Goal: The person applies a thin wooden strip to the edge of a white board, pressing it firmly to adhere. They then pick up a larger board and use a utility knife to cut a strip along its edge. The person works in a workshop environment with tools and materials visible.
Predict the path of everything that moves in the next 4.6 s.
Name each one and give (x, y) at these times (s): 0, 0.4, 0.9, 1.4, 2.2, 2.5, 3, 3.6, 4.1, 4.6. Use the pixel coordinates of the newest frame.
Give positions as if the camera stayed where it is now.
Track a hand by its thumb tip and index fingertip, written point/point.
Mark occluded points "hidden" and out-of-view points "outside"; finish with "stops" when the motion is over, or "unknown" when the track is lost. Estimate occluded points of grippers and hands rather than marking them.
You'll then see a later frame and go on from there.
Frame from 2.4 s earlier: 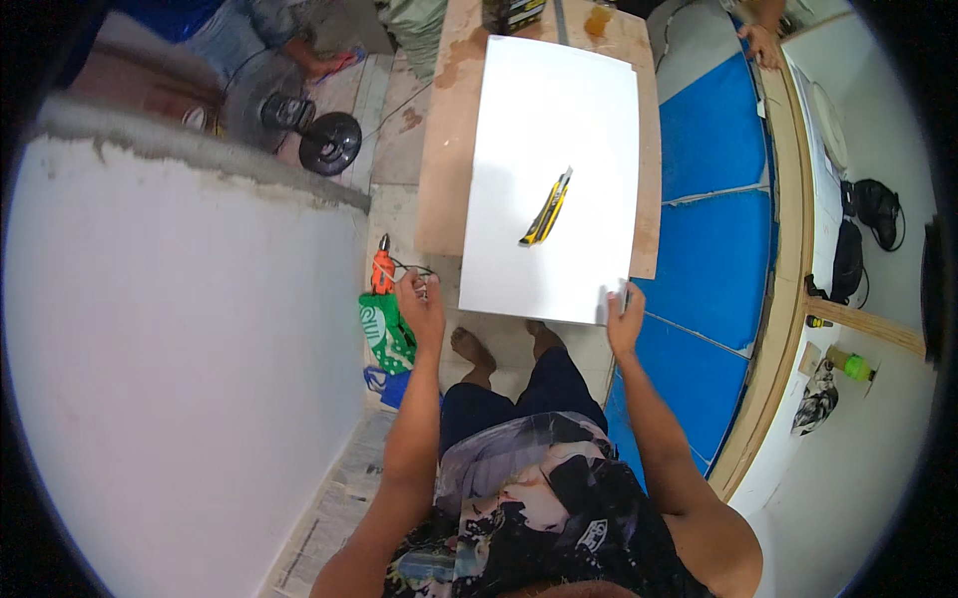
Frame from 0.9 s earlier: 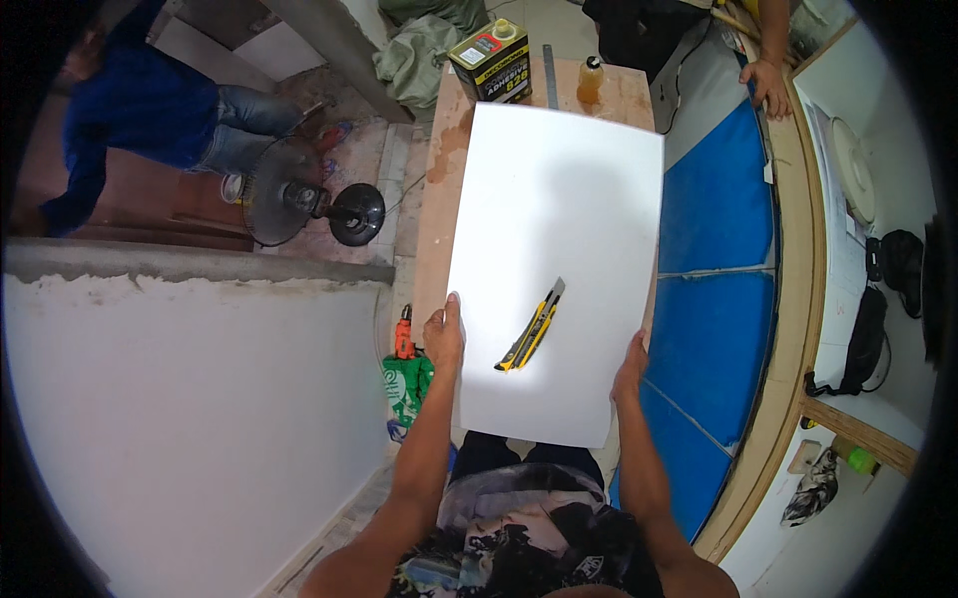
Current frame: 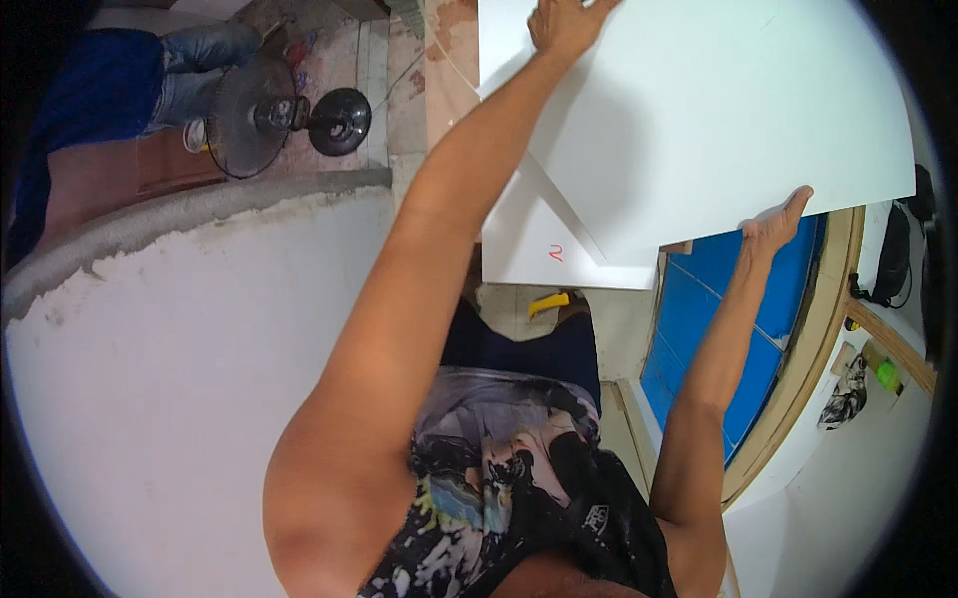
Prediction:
yellow utility knife: (549, 303) (549, 303) (549, 303) (549, 303) (549, 303) (549, 303) (576, 354) (655, 384) hidden (32, 248)
laminated plywood board: (704, 120) (707, 135) (639, 126) (440, 151) (418, 237) (460, 190) (375, 195) (333, 224) (255, 493) (266, 447)
left hand: outside outside (448, 5)/(464, 31) (378, 48)/(414, 47) (450, 292)/(436, 238) (547, 289)/(544, 268) (539, 283)/(538, 260) (109, 273)/(46, 198) (117, 554)/(61, 260) (97, 374)/(140, 287)
right hand: (808, 185)/(789, 174) (737, 257)/(735, 227) (516, 297)/(546, 276) (432, 297)/(448, 267) (556, 346)/(560, 347) (557, 355)/(566, 355) (562, 352)/(573, 353) (633, 415)/(649, 379) unknown

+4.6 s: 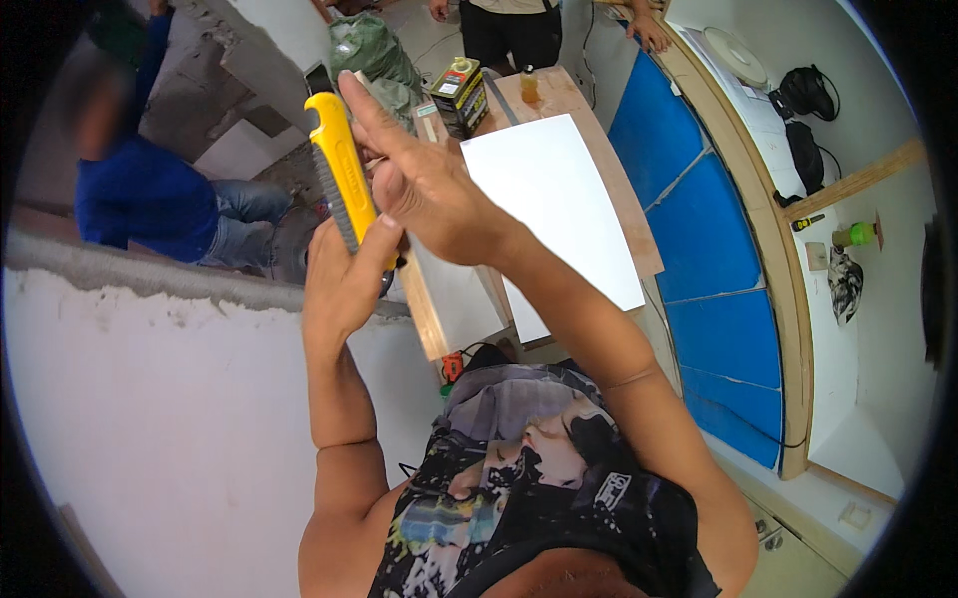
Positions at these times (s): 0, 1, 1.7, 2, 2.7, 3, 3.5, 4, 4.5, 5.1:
yellow utility knife: (344, 172) (379, 153) (388, 165) (388, 161) (397, 138) (371, 124) (339, 88) (354, 101) (302, 173) (275, 257)
laminated plywood board: (446, 292) (438, 232) (444, 236) (444, 230) (451, 219) (444, 209) (437, 218) (498, 201) (494, 230) (437, 327)
stack of white boards marked with a red 2: (557, 217) (532, 230) (555, 221) (560, 218) (583, 197) (574, 195) stops
thin wooden edging strip: hidden (450, 162) (450, 162) (450, 162) (450, 162) (450, 162) (426, 162) (402, 162) (384, 202) (413, 211)
left hand: (386, 218)/(387, 220) (347, 231)/(316, 225) (358, 233)/(324, 241) (361, 229)/(325, 241) (354, 219)/(340, 234) (305, 215)/(331, 191) (369, 100)/(381, 93) (375, 96)/(385, 89) (343, 166)/(354, 147) (308, 255)/(321, 228)
right hand: (380, 186)/(355, 78) (605, 307)/(597, 315) (657, 258)/(649, 271) (665, 248)/(658, 261) (594, 276)/(600, 245) (440, 362)/(431, 288) (453, 329)/(465, 287) (577, 311)/(591, 301) (619, 313)/(632, 289) (546, 400)/(536, 366)

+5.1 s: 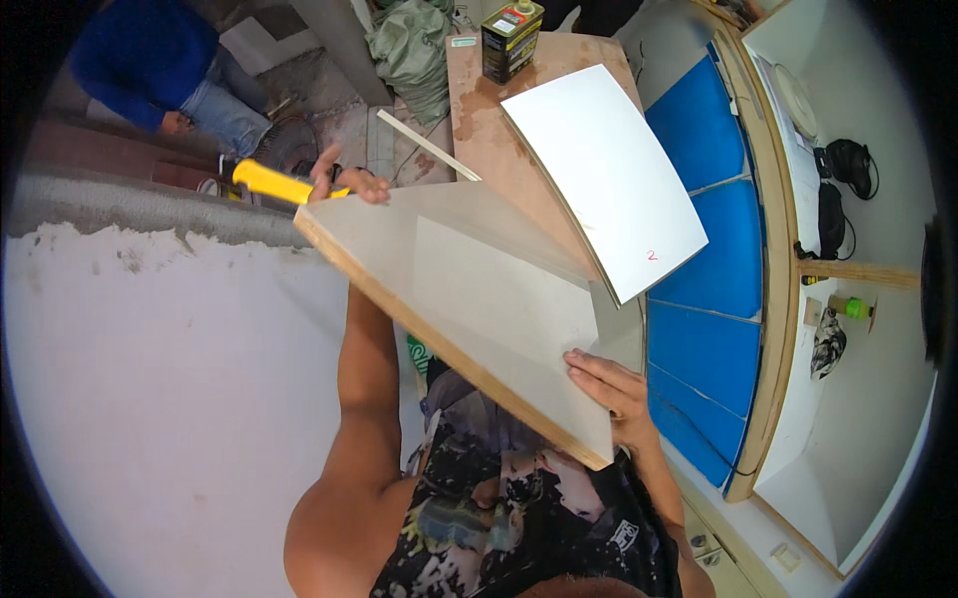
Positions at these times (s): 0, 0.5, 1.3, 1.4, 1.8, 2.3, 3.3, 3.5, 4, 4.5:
yellow utility knife: (274, 182) (290, 135) (316, 148) (355, 142) (418, 160) (426, 165) (421, 160) (416, 158) (471, 193) (475, 194)
laminated plywood board: (472, 306) (512, 266) (422, 242) (443, 264) (455, 277) (466, 272) (471, 261) (471, 262) (470, 270) (474, 273)
left hand: (314, 181)/(337, 150) (336, 134)/(359, 101) (364, 161)/(384, 153) (379, 166)/(385, 158) (411, 170)/(428, 166) (440, 183)/(427, 170) (422, 173)/(428, 181) (422, 172)/(425, 182) (470, 204)/(467, 199) (473, 206)/(472, 203)
right hand: (572, 407)/(572, 370) (635, 435)/(633, 231) (508, 376)/(499, 334) (493, 390)/(486, 352) (485, 409)/(477, 364) (492, 396)/(498, 356) (484, 381)/(505, 347) (485, 383)/(506, 347) (491, 394)/(502, 353) (486, 387)/(506, 361)

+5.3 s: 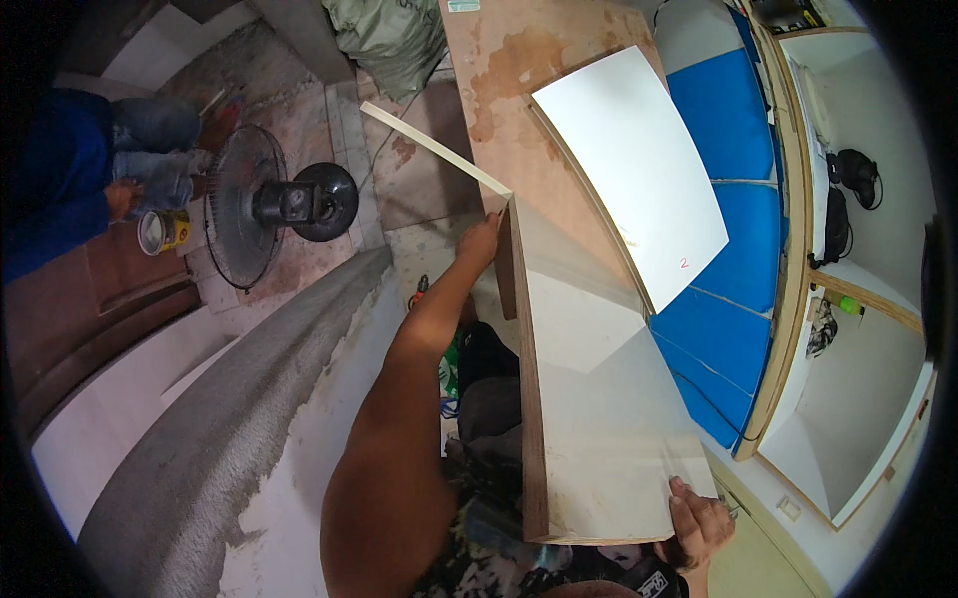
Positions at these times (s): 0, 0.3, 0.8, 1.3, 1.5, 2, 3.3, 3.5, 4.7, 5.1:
yellow utility knife: (500, 215) (501, 208) (514, 143) stops
laminated plywood board: (599, 389) (604, 389) (627, 371) (633, 344) (646, 344) (650, 368) (622, 372) (612, 365) (659, 386) (669, 397)
thin wooden edging strip: (436, 147) (436, 147) (436, 147) (446, 142) (447, 142) (431, 165) (580, 223) (559, 214) (555, 160) (590, 211)
left hand: (494, 227)/(491, 222) (495, 218)/(490, 206) (504, 150)/(497, 145) (498, 190)/(498, 191) (498, 192)/(498, 193) (486, 191)/(494, 195) (488, 212)/(489, 212) (473, 207)/(479, 205) (464, 209)/(482, 207) (473, 198)/(487, 200)
right hand: (655, 516)/(677, 502) (661, 511)/(681, 497) (700, 497)/(722, 471) (725, 483)/(751, 461) (732, 486)/(759, 468) (730, 525)/(758, 502) (715, 534)/(742, 514) (722, 534)/(747, 513) (736, 545)/(761, 524) (743, 549)/(765, 530)

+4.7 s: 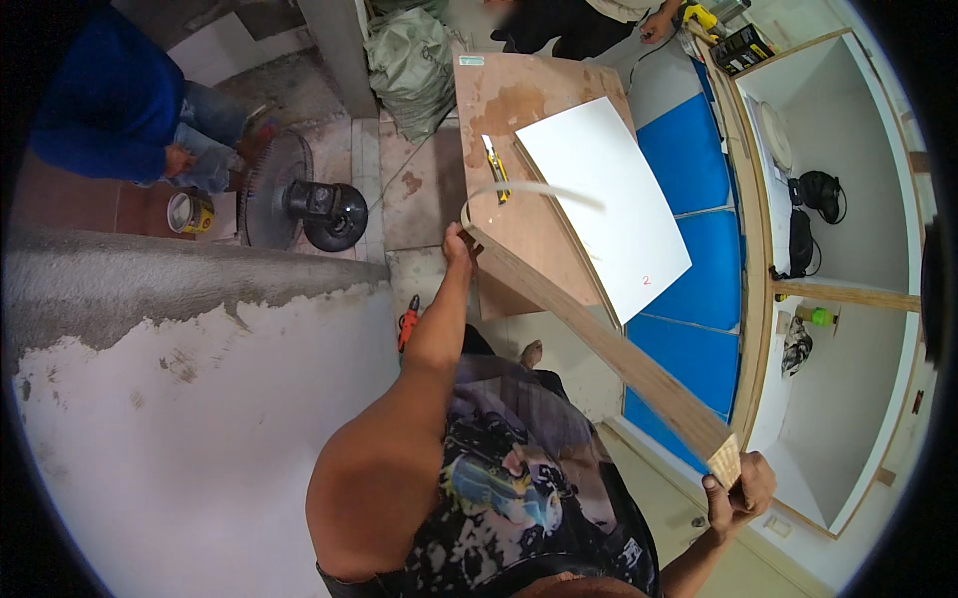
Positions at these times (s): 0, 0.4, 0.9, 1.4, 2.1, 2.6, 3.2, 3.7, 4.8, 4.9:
laminated plywood board: (606, 344) (614, 350) (637, 353) (641, 358) (689, 419) (694, 427) (730, 416) (760, 388) (705, 343) (705, 345)
thin wooden edging strip: (531, 187) (557, 228) (589, 283) (573, 283) (554, 282) (526, 235) (594, 170) (678, 211) stops
left hand: (455, 220)/(470, 221) (464, 210)/(474, 214) (490, 221)/(492, 222) (488, 233)/(497, 241) (513, 265)/(512, 263) (478, 265)/(481, 268) (621, 230)/(615, 214) (702, 372)/(700, 323) (680, 353)/(663, 312) (680, 350)/(660, 308)
right hand: (702, 477)/(728, 459) (711, 479)/(734, 466) (719, 472)/(741, 453) (729, 467)/(746, 449) (756, 513)/(770, 507) (738, 504)/(749, 499) (767, 490)/(780, 483) (795, 472)/(814, 454) (727, 315)/(740, 298) (718, 312)/(731, 287)

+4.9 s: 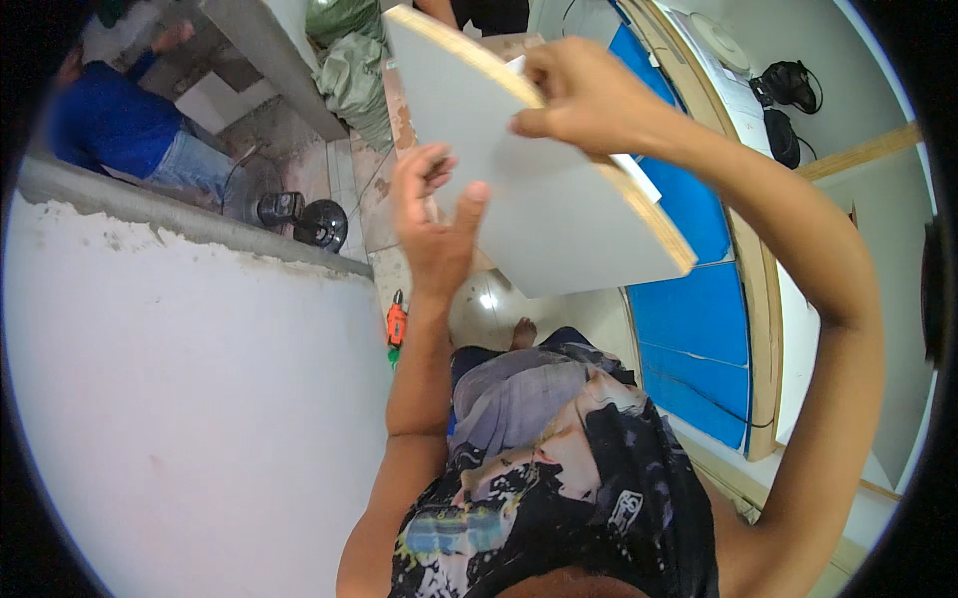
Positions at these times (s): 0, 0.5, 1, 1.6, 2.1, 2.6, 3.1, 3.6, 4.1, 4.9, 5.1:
laminated plywood board: (539, 179) (509, 233) (474, 245) (374, 287) (464, 172) (522, 178) (551, 174) (543, 164) (551, 156) (591, 175) (588, 169)
left hand: (484, 186)/(440, 148) (385, 124)/(436, 142) (401, 215)/(378, 194) (418, 289)/(337, 175) (539, 128)/(560, 52) (512, 71)/(566, 64) (581, 60)/(594, 72) (631, 90)/(659, 98) (420, 155)/(423, 158) (441, 158)/(425, 157) (429, 185)/(423, 185)
right hand: (517, 124)/(535, 97) (486, 140)/(473, 159) (559, 292)/(554, 302) (500, 312)/(499, 330) (533, 267)/(491, 272) (528, 283)/(489, 280) (524, 291)/(496, 294) (632, 114)/(661, 76) (646, 143)/(668, 126) (696, 132)/(721, 105) (689, 124)/(719, 95)

